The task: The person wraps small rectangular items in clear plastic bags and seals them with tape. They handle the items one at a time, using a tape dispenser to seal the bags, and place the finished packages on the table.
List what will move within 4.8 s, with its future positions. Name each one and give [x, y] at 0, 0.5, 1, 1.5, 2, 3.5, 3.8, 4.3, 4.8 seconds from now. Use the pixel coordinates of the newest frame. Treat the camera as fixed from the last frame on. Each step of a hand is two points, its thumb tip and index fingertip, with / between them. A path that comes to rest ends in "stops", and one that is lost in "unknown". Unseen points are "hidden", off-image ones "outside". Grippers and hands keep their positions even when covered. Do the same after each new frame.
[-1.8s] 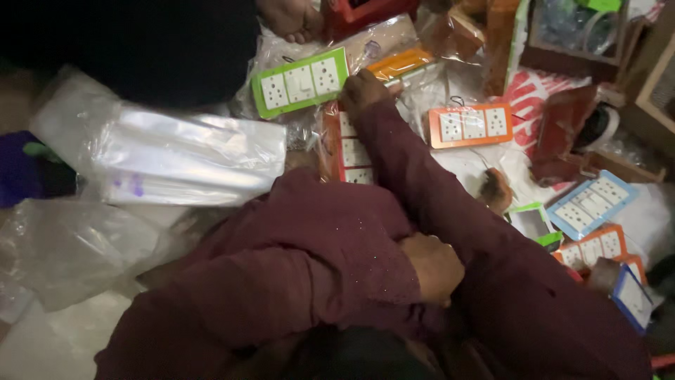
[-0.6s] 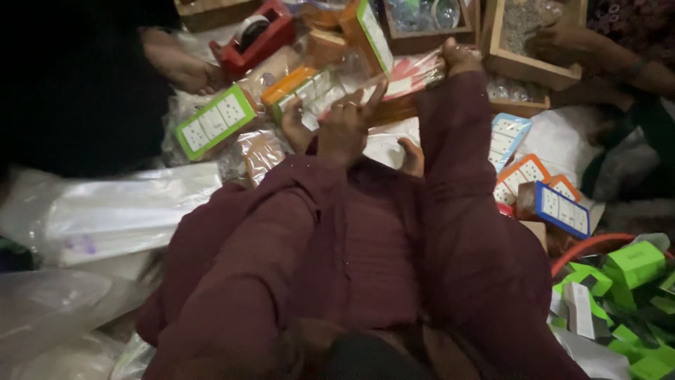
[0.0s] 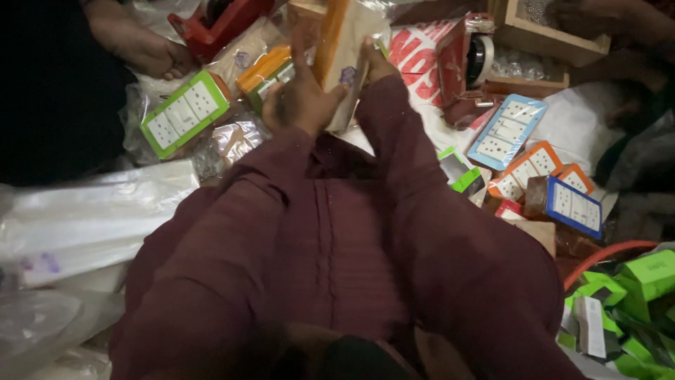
orange-sided switchboard in clear plastic bag: [346, 58] [359, 72] [358, 82] [358, 83] [377, 82] [376, 85] [375, 89] [366, 85] [362, 87]
left hand: [344, 88]/[290, 33] [326, 99]/[334, 35] [330, 98]/[332, 29] [324, 92]/[328, 29] [338, 97]/[340, 54] [347, 88]/[360, 64] [344, 84]/[366, 52] [346, 81]/[368, 39] [350, 87]/[368, 37]
right hand: [374, 32]/[350, 42] [390, 50]/[400, 33] [405, 49]/[400, 56] [403, 47]/[400, 54] [429, 29]/[423, 36] [423, 80]/[426, 78] [430, 84]/[432, 82] [371, 75]/[371, 73] [368, 85]/[364, 75]

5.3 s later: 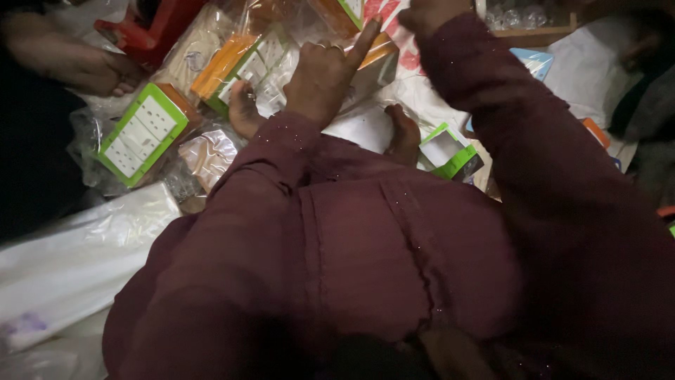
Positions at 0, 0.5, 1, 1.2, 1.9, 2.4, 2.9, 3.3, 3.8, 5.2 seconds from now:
orange-sided switchboard in clear plastic bag: [364, 63] [345, 52] [345, 62] [339, 64] [355, 58] [346, 60] [346, 65] [358, 57] [352, 71] [343, 53]
left hand: [341, 68]/[375, 16] [332, 54]/[343, 11] [339, 53]/[351, 7] [336, 55]/outside [326, 52]/[351, 10] [338, 63]/[353, 19] [342, 67]/[351, 11] [333, 63]/[357, 14] [334, 64]/[358, 21] [326, 34]/outside
right hand: [411, 40]/[406, 32] [356, 54]/[347, 41] [350, 52]/[344, 47] [350, 56]/[342, 46] [414, 23]/[408, 16] [355, 51]/[357, 46] [356, 63]/[350, 56] [410, 21]/[404, 15] [351, 62]/[351, 52] [353, 75]/[346, 74]

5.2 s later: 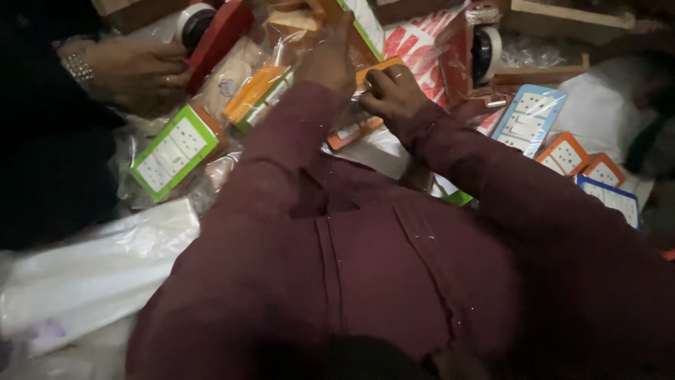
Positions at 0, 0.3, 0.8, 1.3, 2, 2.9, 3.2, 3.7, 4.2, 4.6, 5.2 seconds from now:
orange-sided switchboard in clear plastic bag: [364, 82] [365, 85] [364, 93] [382, 92] [376, 84] [369, 94] [369, 93] [366, 80] [372, 79] [357, 80] [359, 79]
left hand: [348, 64]/[348, 10] [357, 86]/[349, 35] [366, 109]/[373, 52] [379, 83]/[374, 77] [367, 88]/[381, 38] [370, 99]/[371, 46] [369, 101]/[367, 47] [367, 99]/[358, 48] [372, 95]/[365, 50] [360, 98]/[339, 49] [346, 114]/[340, 62]
right hand: [372, 103]/[366, 102] [369, 111]/[365, 105] [388, 102]/[388, 95] [458, 96]/[456, 92] [500, 90]/[494, 81] [436, 75]/[432, 78] [387, 80]/[389, 71] [383, 74]/[396, 86] [394, 112]/[383, 70] [394, 107]/[366, 71] [447, 68]/[447, 52]

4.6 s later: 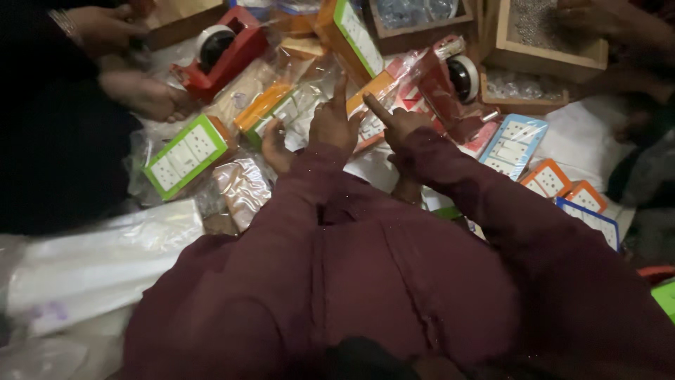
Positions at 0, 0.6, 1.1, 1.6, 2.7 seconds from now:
orange-sided switchboard in clear plastic bag: [359, 101] [360, 101] [357, 100] [359, 102] [371, 93]
left hand: [361, 118]/[343, 73] [347, 132]/[344, 84] [346, 135]/[343, 86] [353, 132]/[348, 83] [363, 126]/[347, 72]
right hand: [392, 129]/[367, 95] [442, 95]/[442, 82] [477, 107]/[476, 97] [475, 152]/[476, 143] [359, 119]/[373, 116]

